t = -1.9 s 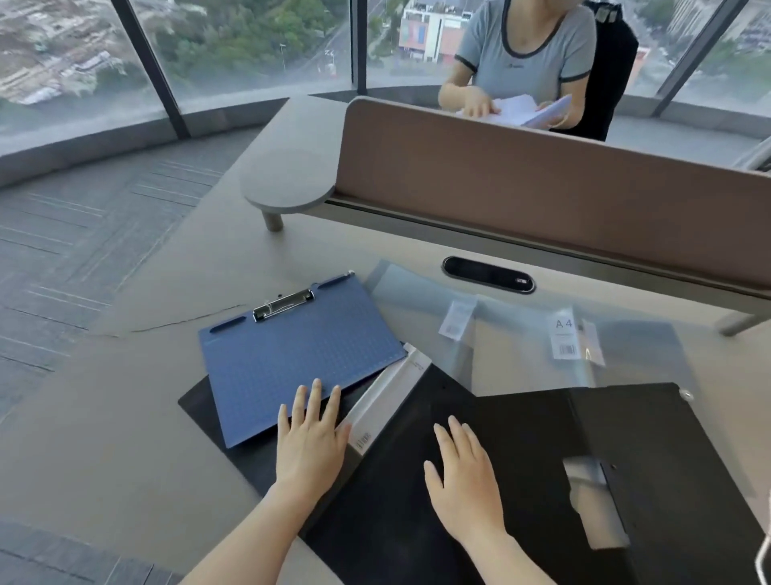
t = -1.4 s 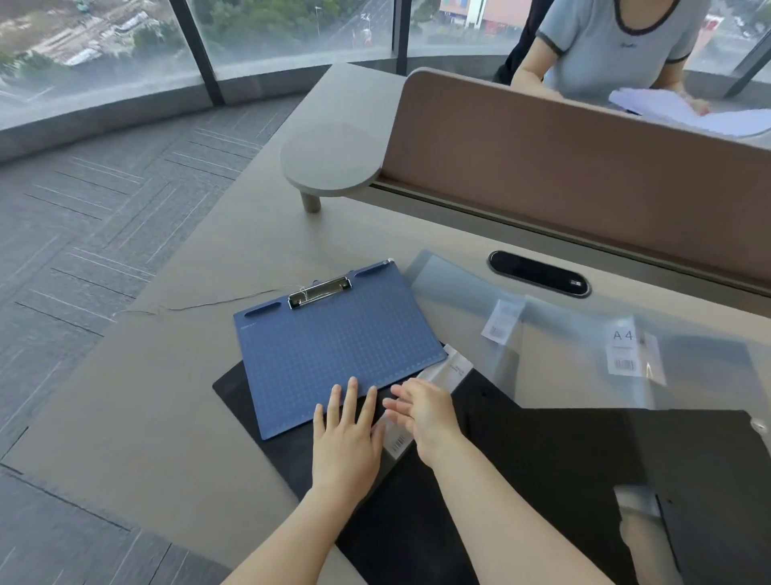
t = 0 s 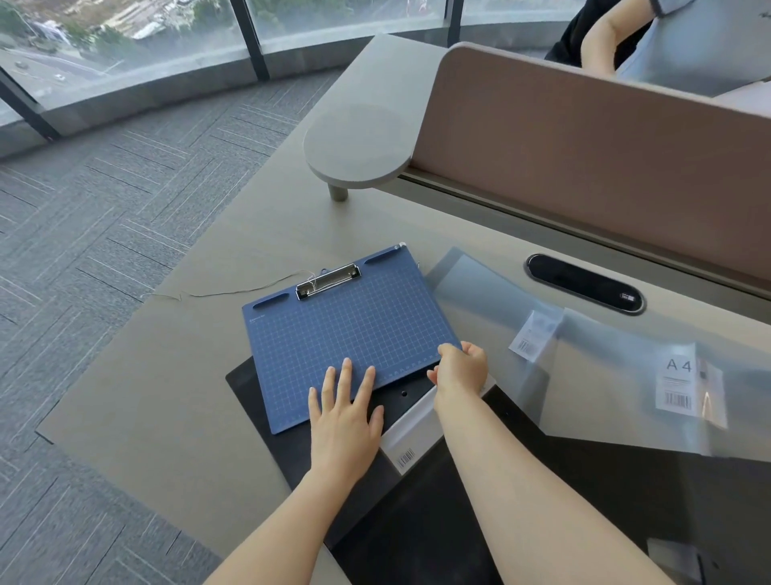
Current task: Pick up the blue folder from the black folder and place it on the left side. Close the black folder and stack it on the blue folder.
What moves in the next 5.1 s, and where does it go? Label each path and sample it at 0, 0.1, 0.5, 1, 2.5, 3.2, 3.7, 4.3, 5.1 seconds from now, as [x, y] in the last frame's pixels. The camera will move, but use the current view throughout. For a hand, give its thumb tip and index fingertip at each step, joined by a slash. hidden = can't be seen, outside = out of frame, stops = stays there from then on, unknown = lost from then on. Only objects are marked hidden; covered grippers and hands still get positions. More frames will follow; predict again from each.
blue clipboard folder: [349, 335] [349, 331] [372, 329] [393, 456] [379, 488] stops
plain black folder: [669, 519] [669, 519] [669, 519] [669, 519] [669, 519] [669, 519] outside outside outside
left hand: [379, 401]/[368, 361] [379, 402]/[365, 360] [352, 375]/[333, 339] [336, 381]/[327, 355] [395, 429]/[397, 407] [632, 556]/[614, 487] [650, 570]/[616, 492] outside/[670, 508] outside
right hand: [445, 353]/[459, 344] [445, 348]/[457, 343] [475, 335]/[482, 334] [517, 364]/[512, 356] [542, 472]/[536, 451] [718, 517]/[709, 468] [695, 489]/[674, 436] [727, 474]/[743, 472] outside

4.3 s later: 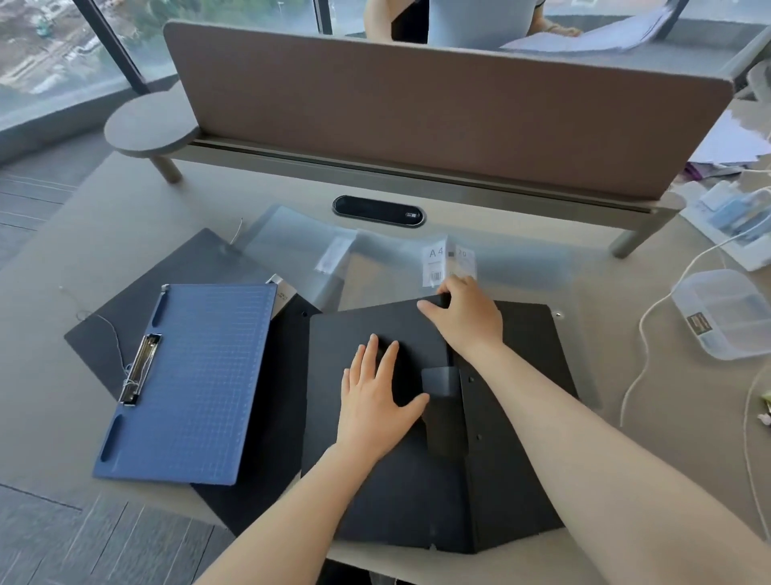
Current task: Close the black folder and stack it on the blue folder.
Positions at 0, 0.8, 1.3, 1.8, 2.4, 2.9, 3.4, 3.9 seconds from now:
plain black folder: [440, 422] [403, 408] [355, 357] [297, 351] [191, 364] [182, 376] [183, 372] [292, 365]
left hand: [423, 390]/[394, 336] [406, 313]/[421, 307] [306, 282]/[313, 271] [222, 294]/[224, 285] [143, 326]/[129, 301] [146, 335]/[143, 320] [152, 328]/[149, 325] [247, 318]/[245, 312]
right hand: [421, 300]/[440, 300] [401, 213]/[399, 209] [429, 292]/[447, 266] [372, 329]/[364, 322] [259, 351]/[281, 340] [246, 357]/[275, 341] [261, 361]/[277, 343] [366, 357]/[365, 342]

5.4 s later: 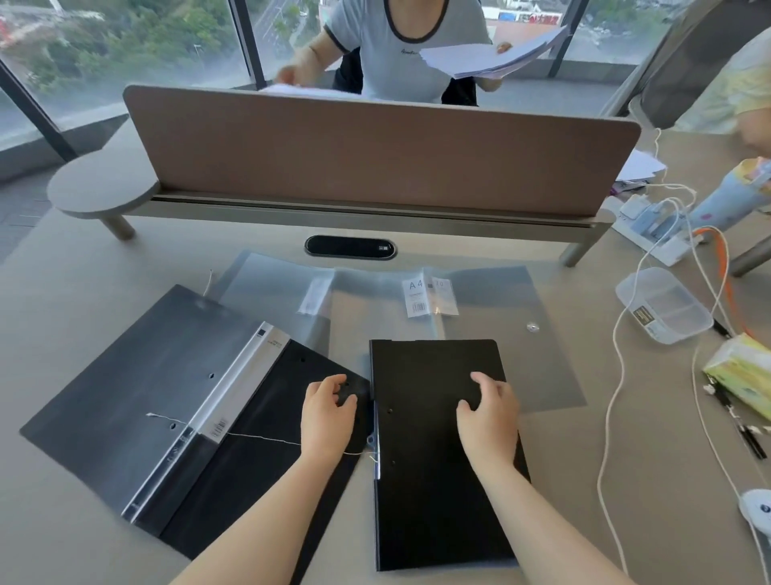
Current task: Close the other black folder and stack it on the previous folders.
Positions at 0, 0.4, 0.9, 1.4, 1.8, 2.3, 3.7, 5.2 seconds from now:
black folder with white spine label: [211, 422] [211, 422] [217, 422] [198, 413] [176, 407] [113, 382] [443, 417] [450, 443]
left hand: [352, 397]/[343, 375] [266, 390]/[248, 364] [228, 411]/[182, 379] [207, 402]/[161, 369] [169, 370]/[139, 338] [101, 330]/[100, 324] [360, 393]/[379, 372] [375, 419]/[386, 432]
right hand: [463, 401]/[473, 373] [340, 379]/[340, 351] [284, 360]/[292, 334] [254, 333]/[258, 332] [199, 288]/[197, 299] [151, 248]/[145, 234] [501, 388]/[491, 379] [508, 420]/[507, 431]

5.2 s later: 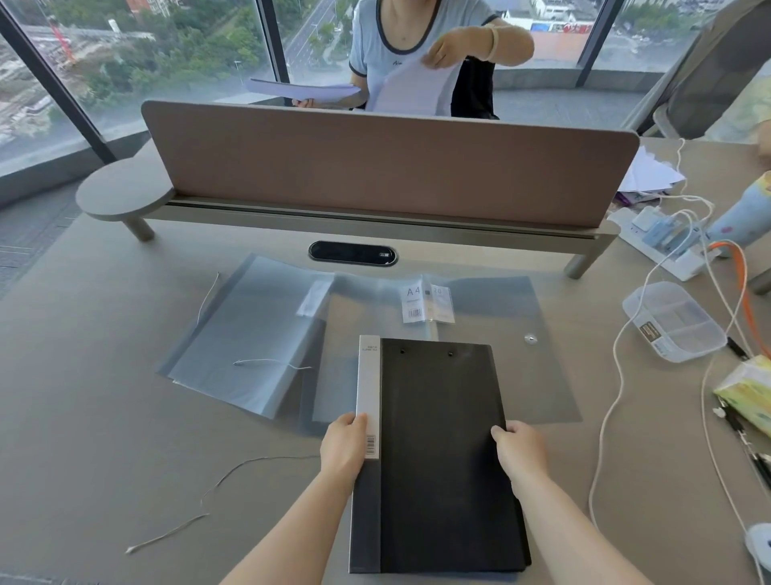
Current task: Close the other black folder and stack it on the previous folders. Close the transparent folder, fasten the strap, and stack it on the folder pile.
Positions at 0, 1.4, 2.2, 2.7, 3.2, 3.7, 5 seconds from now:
black folder with white spine label: [436, 452] [187, 449] [170, 447] stops
transparent folder with strap: [440, 332] [440, 332] [440, 332] [440, 332] [440, 332] [436, 353] [392, 286]
left hand: [360, 423]/[369, 437] [98, 428]/[110, 442] [180, 383]/[179, 362] [358, 363]/[356, 342] [438, 359]/[410, 324] [444, 371]/[415, 328] [396, 281]/[399, 282]
right hand: [498, 434]/[497, 445] [254, 417]/[254, 429] [307, 387]/[306, 391] [413, 340]/[414, 323] [432, 307]/[432, 286] [425, 291]/[426, 269] [362, 216]/[358, 193]

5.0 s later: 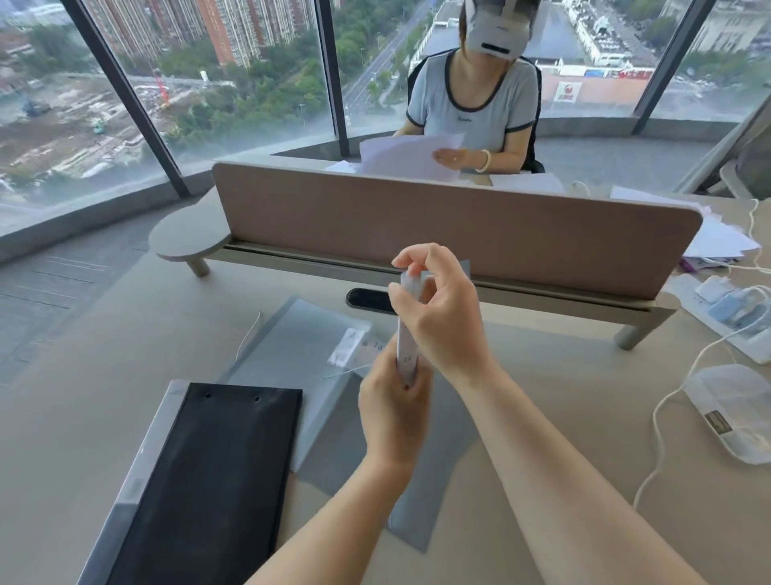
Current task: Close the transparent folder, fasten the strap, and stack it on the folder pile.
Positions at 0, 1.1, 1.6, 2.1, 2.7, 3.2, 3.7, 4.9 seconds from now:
transparent folder with strap: [422, 362] [313, 426] [314, 485] [321, 489] [322, 486] [320, 487] [320, 485] [286, 489]
left hand: [426, 354]/[429, 356] [246, 369]/[256, 365] [262, 428]/[255, 430] [329, 492]/[330, 442] [347, 512]/[349, 452] [347, 509]/[335, 442] [347, 511]/[335, 441] [230, 438]/[224, 436]
right hand: [396, 291]/[394, 270] [373, 403]/[377, 413] [377, 471]/[383, 487] [376, 480]/[392, 500] [384, 454]/[378, 464] [356, 480]/[358, 497] [394, 456]/[387, 468] [361, 466]/[359, 472]

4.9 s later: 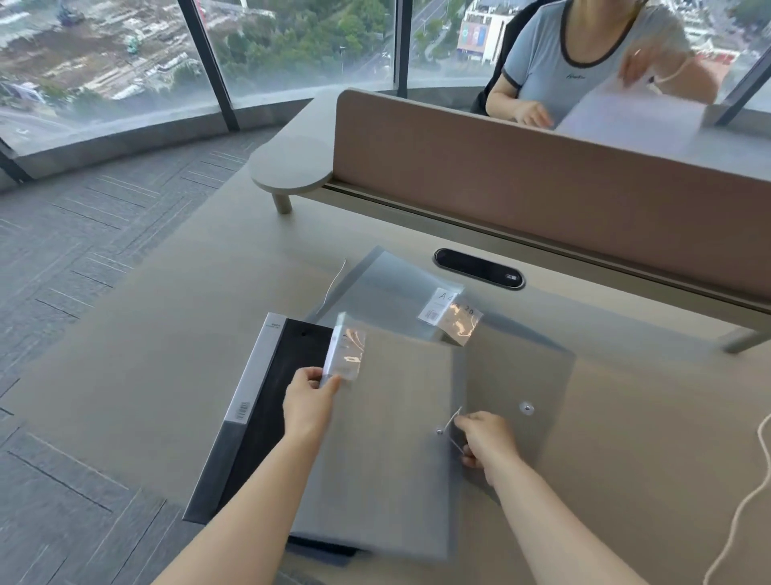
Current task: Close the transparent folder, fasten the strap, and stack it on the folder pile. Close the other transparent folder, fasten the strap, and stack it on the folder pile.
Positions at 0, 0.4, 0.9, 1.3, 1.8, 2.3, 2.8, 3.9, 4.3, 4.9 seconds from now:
transparent folder with strap: [379, 434] [310, 421] [309, 428] [299, 407] stops
transparent folder with strap: [440, 332] [440, 332] [440, 332] [440, 332] [440, 332] [437, 283] [467, 263] hidden [697, 326] [526, 410]
left hand: [338, 378]/[328, 375] [264, 365]/[256, 360] [266, 381]/[244, 358] [374, 370]/[369, 347] [426, 367]/[421, 335] [433, 391]/[421, 353] [454, 355]/[433, 316] [508, 313]/[477, 328] [469, 301]/[469, 305] [430, 385]/[426, 381]
right hand: [458, 424]/[458, 429] [389, 411]/[395, 416] [379, 425]/[383, 410] [433, 376]/[432, 368] [468, 320]/[477, 298] [465, 300]/[469, 285] [494, 277]/[493, 275] [618, 240]/[639, 206] [588, 329]/[590, 320] [536, 426]/[531, 423]

